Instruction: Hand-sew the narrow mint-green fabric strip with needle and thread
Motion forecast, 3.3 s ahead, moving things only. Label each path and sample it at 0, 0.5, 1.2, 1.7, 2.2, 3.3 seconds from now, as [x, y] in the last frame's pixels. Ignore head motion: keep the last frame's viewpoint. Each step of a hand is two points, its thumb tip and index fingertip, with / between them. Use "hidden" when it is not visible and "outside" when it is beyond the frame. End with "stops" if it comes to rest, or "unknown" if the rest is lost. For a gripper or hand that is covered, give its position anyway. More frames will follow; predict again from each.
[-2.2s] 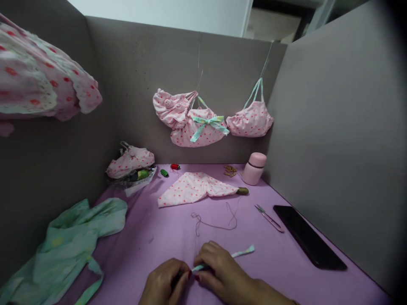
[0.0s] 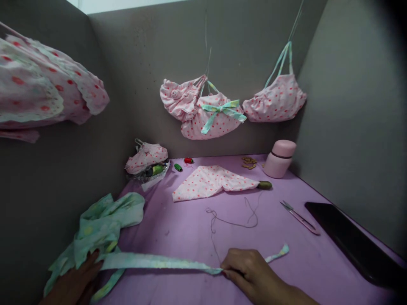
narrow mint-green fabric strip: [191, 265] [193, 270] [203, 274] [203, 274] [204, 273] [210, 271]
right hand: [225, 269]/[222, 278] [226, 271]/[224, 280] [228, 272]/[226, 280] [227, 268]/[216, 265] [226, 266]/[216, 265] [227, 264]/[216, 255]

